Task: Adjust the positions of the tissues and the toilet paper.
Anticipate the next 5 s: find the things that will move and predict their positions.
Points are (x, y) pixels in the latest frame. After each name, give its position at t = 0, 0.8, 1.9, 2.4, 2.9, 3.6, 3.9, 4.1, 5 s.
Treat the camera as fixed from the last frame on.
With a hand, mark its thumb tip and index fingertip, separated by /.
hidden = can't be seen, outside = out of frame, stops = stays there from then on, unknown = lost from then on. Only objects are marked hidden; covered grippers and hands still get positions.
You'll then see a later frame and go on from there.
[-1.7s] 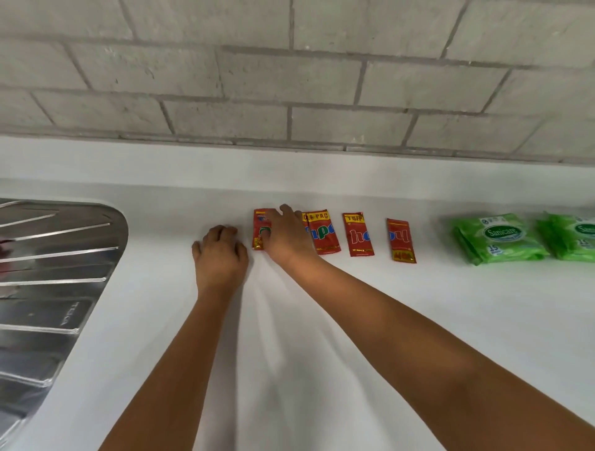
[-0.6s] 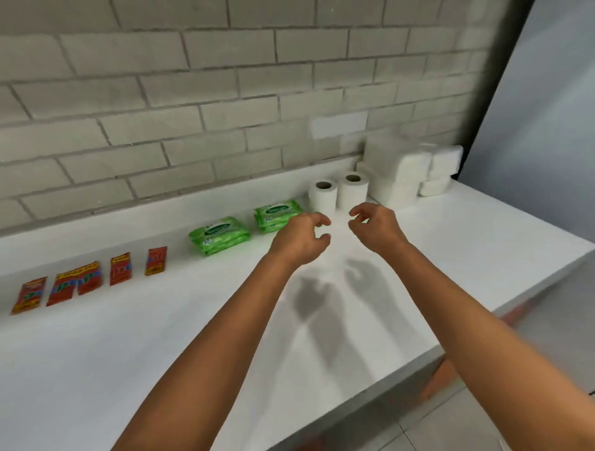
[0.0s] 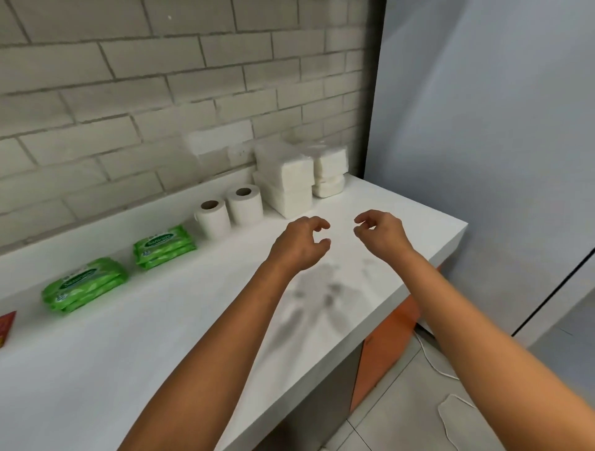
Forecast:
short stack of white tissue packs: (328, 169) (328, 169) (328, 169) (324, 163) (321, 164) (319, 169) (323, 161) (321, 161) (316, 171)
left hand: (330, 236)/(330, 222) (321, 151)/(319, 142) (265, 157)/(271, 156) (291, 155)/(279, 177) (279, 169)/(269, 178) (300, 195)/(286, 189) (261, 174)/(259, 175) (275, 162)/(288, 163) (304, 193)/(288, 190)
right hand: (361, 226)/(355, 221) (343, 147)/(340, 144) (344, 138)/(338, 143) (331, 157)/(325, 163) (333, 168)/(328, 165) (332, 194)/(328, 190) (341, 146)/(329, 158) (328, 161)/(322, 164) (327, 194)/(328, 184)

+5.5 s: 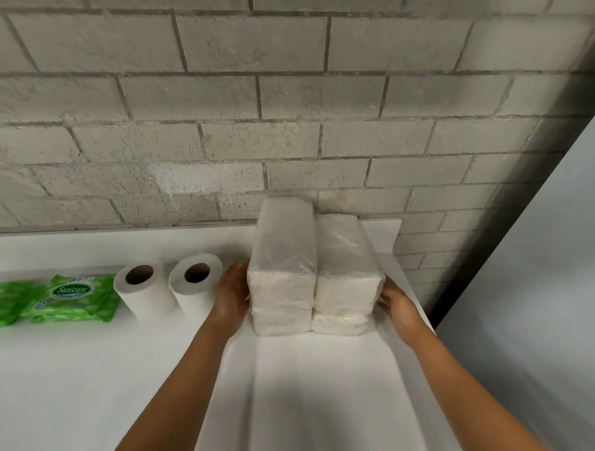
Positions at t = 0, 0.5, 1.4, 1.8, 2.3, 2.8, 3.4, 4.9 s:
left hand: (238, 262)/(265, 261) (261, 247)/(282, 249) (251, 272)/(269, 274) (256, 234)/(279, 238) (238, 284)/(246, 273) (252, 298)/(265, 289) (212, 307)/(213, 289) (144, 303)/(126, 273)
right hand: (373, 283)/(363, 272) (367, 250)/(359, 248) (366, 272)/(346, 279) (361, 256)/(348, 261) (373, 298)/(366, 286) (370, 307)/(363, 294) (341, 283)/(335, 264) (186, 310)/(233, 277)

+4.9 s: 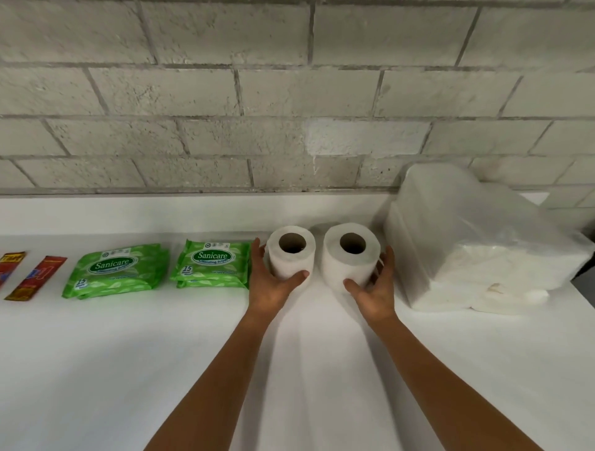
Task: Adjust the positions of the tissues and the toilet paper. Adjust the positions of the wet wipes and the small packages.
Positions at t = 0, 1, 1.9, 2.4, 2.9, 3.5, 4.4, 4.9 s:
green wet wipes pack: (117, 271) (117, 271) (117, 271) (117, 271) (117, 271) (117, 271) (145, 265) (148, 264)
left hand: (309, 274)/(265, 241) (311, 272)/(279, 252) (311, 275)/(280, 257) (285, 320)/(278, 301) (170, 349)/(179, 330) (72, 281)/(57, 277) (115, 263)/(106, 250) (139, 278)/(120, 252)
right hand: (340, 283)/(376, 250) (340, 282)/(361, 254) (338, 280)/(357, 256) (347, 312)/(355, 295) (230, 352)/(232, 335) (217, 292)/(249, 272) (214, 281)/(226, 253) (219, 279)/(222, 258)

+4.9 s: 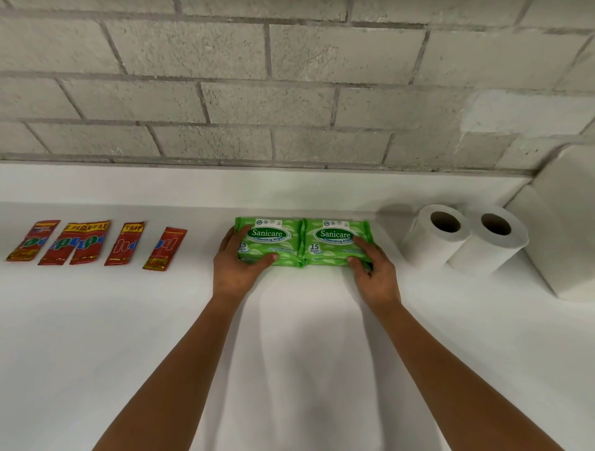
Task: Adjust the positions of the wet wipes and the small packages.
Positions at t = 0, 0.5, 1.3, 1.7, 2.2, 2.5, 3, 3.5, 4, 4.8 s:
left hand: (275, 255)/(250, 227) (274, 255)/(250, 227) (229, 240)/(236, 230) (233, 242)/(235, 229) (226, 243)/(229, 229) (234, 243)/(234, 230) (233, 244)/(231, 230) (236, 242)/(233, 232) (226, 269)/(225, 251) (98, 270)/(109, 260)
right hand: (351, 259)/(352, 238) (351, 260)/(352, 238) (351, 264)/(359, 237) (351, 259)/(361, 239) (354, 257)/(364, 239) (353, 257)/(360, 240) (352, 258)/(359, 239) (352, 257)/(360, 238) (364, 277)/(382, 258) (172, 296)/(173, 284)

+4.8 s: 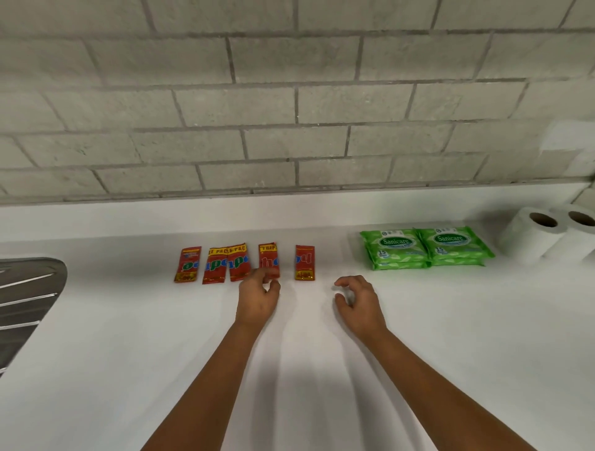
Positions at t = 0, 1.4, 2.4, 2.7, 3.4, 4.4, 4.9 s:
small red sachet: (188, 264) (188, 264) (188, 264) (188, 264) (188, 264) (189, 262) (220, 259)
small red sachet with yellow top: (216, 265) (216, 265) (216, 265) (218, 262) (246, 262) stops
small red sachet with yellow top: (239, 261) (238, 259) (266, 261) stops
left hand: (272, 281)/(275, 272) (263, 268)/(256, 256) (272, 272)/(268, 265) (233, 275)/(220, 266) (249, 276)/(247, 264) (212, 273)/(196, 264) (224, 278)/(222, 267)
right hand: (339, 296)/(333, 288) (309, 268)/(310, 257) stops

